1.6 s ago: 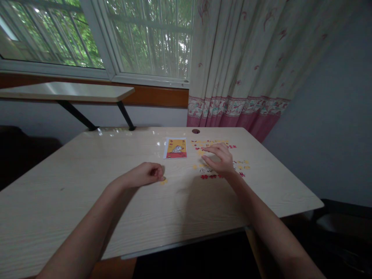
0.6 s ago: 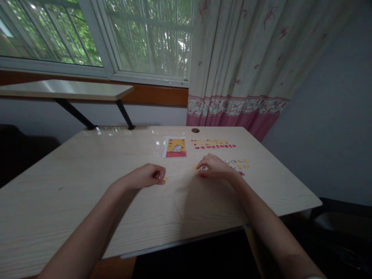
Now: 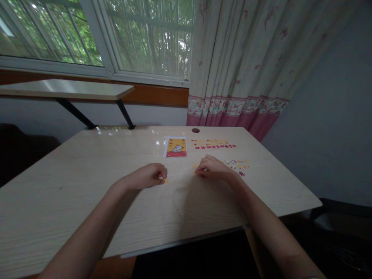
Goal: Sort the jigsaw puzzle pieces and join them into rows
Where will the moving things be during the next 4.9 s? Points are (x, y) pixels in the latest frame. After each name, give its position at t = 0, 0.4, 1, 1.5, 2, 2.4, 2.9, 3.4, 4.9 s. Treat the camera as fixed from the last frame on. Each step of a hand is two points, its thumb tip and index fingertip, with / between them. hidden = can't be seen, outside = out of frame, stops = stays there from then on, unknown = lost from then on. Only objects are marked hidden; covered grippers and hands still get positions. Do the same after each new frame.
yellow puzzle piece: (165, 181) (166, 181) (173, 177) (176, 175) (191, 159) (207, 154) (251, 158) (250, 161) (248, 161)
yellow puzzle piece: (196, 170) (191, 171) (176, 177) (179, 176) (194, 158) (210, 153) (254, 158) (253, 161) (251, 161)
left hand: (162, 182)/(163, 181) (163, 182)/(163, 181) (172, 178)/(165, 171) (174, 172)/(172, 170) (168, 169)/(167, 171) stops
right hand: (199, 174)/(197, 175) (191, 174)/(191, 175) (177, 181)/(176, 176) (181, 177)/(180, 173) (197, 161)/(194, 158) (213, 155)/(211, 151) (254, 160)/(254, 158) (255, 162)/(255, 161) (252, 163)/(251, 163)

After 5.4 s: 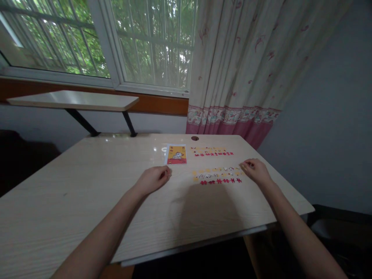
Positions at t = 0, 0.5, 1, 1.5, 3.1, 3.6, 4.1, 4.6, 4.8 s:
yellow and red puzzle piece: (192, 148) (192, 148) (192, 148) (192, 148) (180, 168) stops
yellow puzzle piece with red spot: (195, 148) (195, 148) hidden hidden (182, 167) stops
left hand: (168, 175)/(168, 177) (166, 170)/(166, 164) (169, 172)/(170, 165) (169, 173)/(170, 164) unknown
right hand: (243, 164)/(243, 165) (205, 152)/(203, 153) (192, 149)/(192, 147) (193, 151)/(193, 151) (183, 172)/(182, 168) (185, 171)/(183, 167) (186, 172)/(180, 167) (183, 172)/(182, 169) (182, 172)/(182, 169)

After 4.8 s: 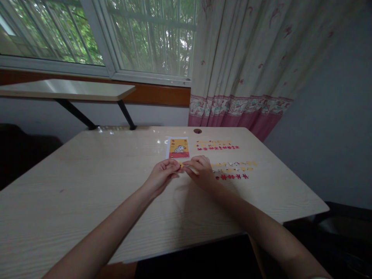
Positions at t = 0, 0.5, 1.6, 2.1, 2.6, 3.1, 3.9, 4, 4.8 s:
yellow and red puzzle piece: (180, 166) (181, 165) (191, 156) (187, 168) stops
yellow puzzle piece with red spot: (183, 165) (185, 164) (193, 155) (191, 167) stops
left hand: (180, 165)/(178, 167) (180, 165)/(181, 167) (171, 165)/(171, 166) (166, 164)/(165, 165) (167, 165)/(166, 166) (166, 164)/(165, 166) (168, 165)/(166, 168) stops
right hand: (184, 168)/(183, 164) (185, 167)/(185, 162) (194, 158)/(194, 153) (191, 168)/(190, 164) (188, 168)/(189, 167) (196, 159)/(195, 159) (199, 143)/(198, 142) stops

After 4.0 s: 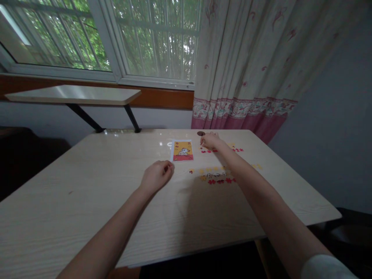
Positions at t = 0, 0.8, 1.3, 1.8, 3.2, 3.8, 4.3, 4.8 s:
yellow and red puzzle piece: (202, 143) (201, 143) (186, 166) (184, 168) (172, 161) (165, 173) stops
left hand: (172, 168)/(171, 170) (172, 169)/(173, 171) (188, 171)/(186, 171) (187, 170)/(186, 171) (170, 164)/(170, 160) (162, 173)/(164, 170) stops
right hand: (202, 146)/(202, 144) (201, 143)/(202, 143) (186, 168)/(188, 169) (190, 171)/(184, 165) (196, 170)/(195, 165) (193, 170)/(192, 170) stops

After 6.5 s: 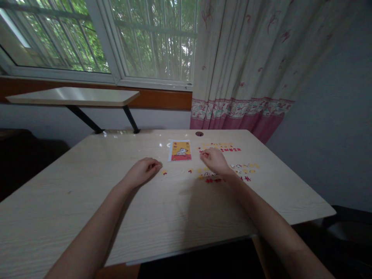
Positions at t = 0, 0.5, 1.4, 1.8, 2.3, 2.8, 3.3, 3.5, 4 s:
yellow puzzle piece: (207, 145) (207, 145) (206, 145) (203, 144) (185, 164) (180, 168) (180, 169) (185, 165) (187, 164)
left hand: (160, 166)/(160, 168) (160, 165)/(161, 166) (160, 165)/(161, 167) (158, 164)/(161, 164) (177, 172)/(178, 172) (177, 171)/(177, 172) (178, 173)/(177, 175) (167, 165)/(169, 164) (161, 170)/(164, 170)
right hand: (202, 155)/(201, 156) (207, 148)/(207, 148) (209, 149)/(208, 151) (204, 148)/(202, 145) (185, 165)/(187, 164) (182, 169)/(185, 170) (184, 172)/(182, 167) (188, 168)/(187, 163) (191, 167)/(190, 162)

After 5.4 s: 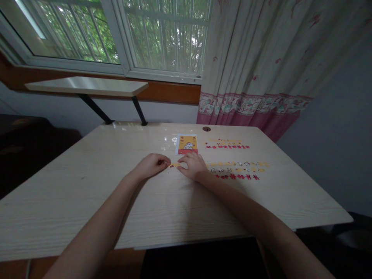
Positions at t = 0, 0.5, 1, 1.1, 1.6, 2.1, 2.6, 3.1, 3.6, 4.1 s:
right hand: (178, 167)/(179, 163) (179, 165)/(175, 165) (178, 166)/(175, 166) (180, 165)/(176, 164) (197, 161)/(197, 161) (195, 165)/(196, 165) (195, 164)/(196, 164) (195, 163)/(196, 164) (215, 141)/(213, 141) (217, 142)/(215, 142)

